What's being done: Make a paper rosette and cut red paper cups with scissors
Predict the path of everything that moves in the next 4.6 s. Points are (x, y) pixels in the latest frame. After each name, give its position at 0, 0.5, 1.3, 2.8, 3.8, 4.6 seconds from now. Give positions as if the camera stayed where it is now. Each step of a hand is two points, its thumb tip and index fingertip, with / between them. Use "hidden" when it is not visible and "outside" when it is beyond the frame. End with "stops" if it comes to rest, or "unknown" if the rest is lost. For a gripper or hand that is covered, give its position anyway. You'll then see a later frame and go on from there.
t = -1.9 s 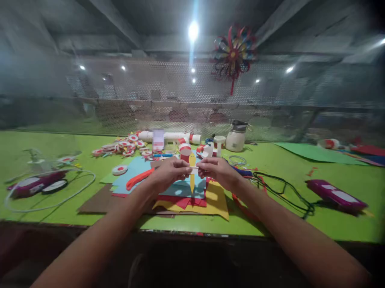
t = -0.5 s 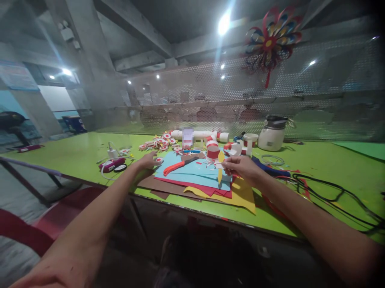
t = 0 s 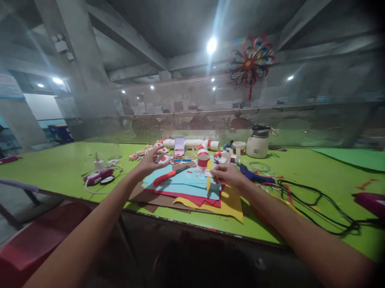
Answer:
yellow paper strip: (209, 176) (218, 161) (214, 175) (217, 166) (225, 162) (225, 162)
white paper disc with red flower: (162, 159) (203, 161) (192, 161) (198, 173) (194, 167) hidden
left hand: (168, 165)/(165, 148) (202, 165)/(204, 153) (186, 156)/(195, 157) (199, 167)/(205, 168) (202, 171)/(198, 153) (194, 168)/(193, 167)
right hand: (209, 171)/(213, 175) (220, 159)/(223, 163) (213, 170)/(218, 175) (220, 163)/(222, 164) (227, 157)/(230, 159) (225, 159)/(229, 161)

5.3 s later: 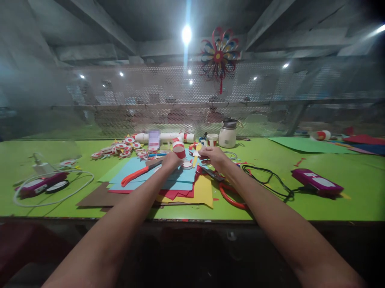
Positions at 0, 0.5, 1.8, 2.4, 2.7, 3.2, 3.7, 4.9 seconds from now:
yellow paper strip: (196, 155) (194, 155) (187, 164) (186, 164) (191, 167) (192, 167) (192, 168) (187, 164)
white paper cup-bottom disc: (187, 165) (184, 163) (186, 162) (188, 162) (192, 165) (194, 166) (195, 168) (189, 163)
left hand: (182, 158)/(179, 158) (182, 156)/(179, 158) (188, 164)/(188, 158) (188, 162)/(185, 159) (192, 163)/(190, 158) (194, 164)/(192, 159) (195, 165)/(192, 161) (189, 161)/(184, 159)
right hand: (197, 153)/(201, 154) (196, 153)/(199, 154) (191, 159)/(191, 160) (192, 156)/(192, 158) (192, 153)/(193, 154) (193, 155)/(195, 158) (191, 156)/(195, 158) (190, 154)/(192, 160)

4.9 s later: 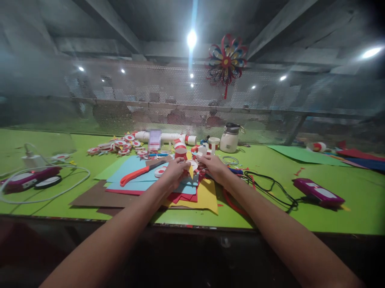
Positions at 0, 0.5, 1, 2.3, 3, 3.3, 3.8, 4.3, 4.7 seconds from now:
yellow paper strip: (191, 166) (189, 164) (189, 163) (185, 154) stops
white paper cup-bottom disc: (194, 166) (189, 161) (190, 160) (186, 156) stops
left hand: (193, 163)/(189, 161) (191, 161)/(188, 158) (190, 160)/(187, 157) (185, 151)/(184, 151) stops
right hand: (195, 156)/(197, 162) (192, 160)/(196, 166) (192, 159)/(196, 165) (186, 164)/(188, 172) stops

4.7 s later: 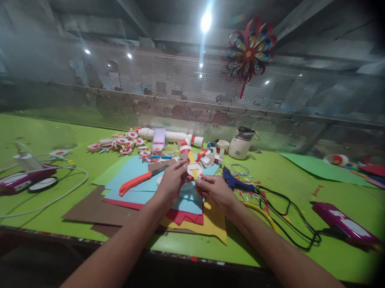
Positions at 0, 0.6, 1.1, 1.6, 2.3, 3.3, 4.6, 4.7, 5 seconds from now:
yellow paper strip: (194, 170) (195, 170) (192, 173) (201, 185) (203, 188) (205, 186) (207, 189) (205, 188) (208, 184)
white paper cup-bottom disc: (194, 170) (195, 170) (192, 172) (205, 184) (207, 190) (208, 186) (206, 185) (206, 184) (209, 182)
left hand: (193, 165)/(193, 162) (197, 168)/(194, 161) (197, 169)/(193, 163) (208, 182)/(204, 175) (211, 184)/(204, 179) (206, 179)/(204, 178) (211, 180)/(211, 184) (213, 185)/(210, 188) (214, 185)/(208, 186)
right hand: (195, 180)/(197, 187) (195, 180)/(198, 187) (204, 178)/(204, 181) (205, 169)/(209, 174) (206, 172)/(210, 177) (209, 168)/(212, 175) (208, 171)/(212, 177) (208, 170)/(212, 177) (210, 168)/(213, 176)

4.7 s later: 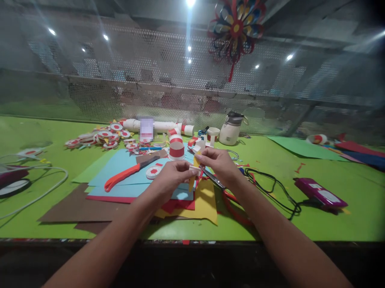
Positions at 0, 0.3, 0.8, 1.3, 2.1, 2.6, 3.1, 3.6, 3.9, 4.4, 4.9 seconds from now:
yellow paper strip: (194, 174) (196, 170) (198, 161) (198, 158) (192, 158) (191, 158) (193, 156) (188, 159) (193, 164) (192, 168) (188, 171)
white paper cup-bottom disc: (194, 170) (197, 168) (197, 170) (197, 162) (189, 161) hidden hidden hidden hidden hidden hidden
left hand: (201, 171)/(199, 174) (202, 171)/(196, 172) (198, 172)/(192, 176) (192, 165)/(189, 161) (194, 165)/(189, 160) (193, 166)/(186, 162) (194, 166)/(187, 161) (191, 164)/(186, 154) (193, 168)/(190, 155) (194, 164)/(191, 171) (191, 164)/(187, 172)
right hand: (195, 156)/(200, 163) (197, 155)/(201, 162) (198, 159)/(201, 165) (198, 153)/(200, 160) (191, 159)/(190, 163) (191, 159)/(191, 163) (192, 157)/(192, 161) (205, 149)/(200, 154) (192, 158)/(193, 162) (195, 160)/(194, 163) (195, 162)/(191, 165)

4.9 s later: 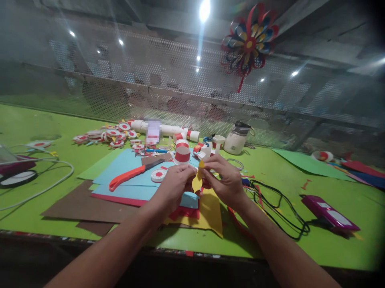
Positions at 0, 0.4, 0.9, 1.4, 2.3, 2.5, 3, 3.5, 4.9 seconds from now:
yellow paper strip: (198, 178) (196, 182) (195, 183) (199, 179) (197, 165) (195, 169) (201, 166) (209, 160) (216, 174)
white paper cup-bottom disc: hidden hidden hidden hidden (196, 174) (196, 176) (196, 176) (202, 170) (204, 167)
right hand: (205, 169)/(201, 172) (203, 173)/(199, 176) (202, 176)/(197, 178) (205, 170)/(202, 170) (208, 172)/(201, 166) (205, 187)/(195, 170) (200, 172)/(197, 170) (206, 165)/(207, 172) (213, 162)/(208, 168)

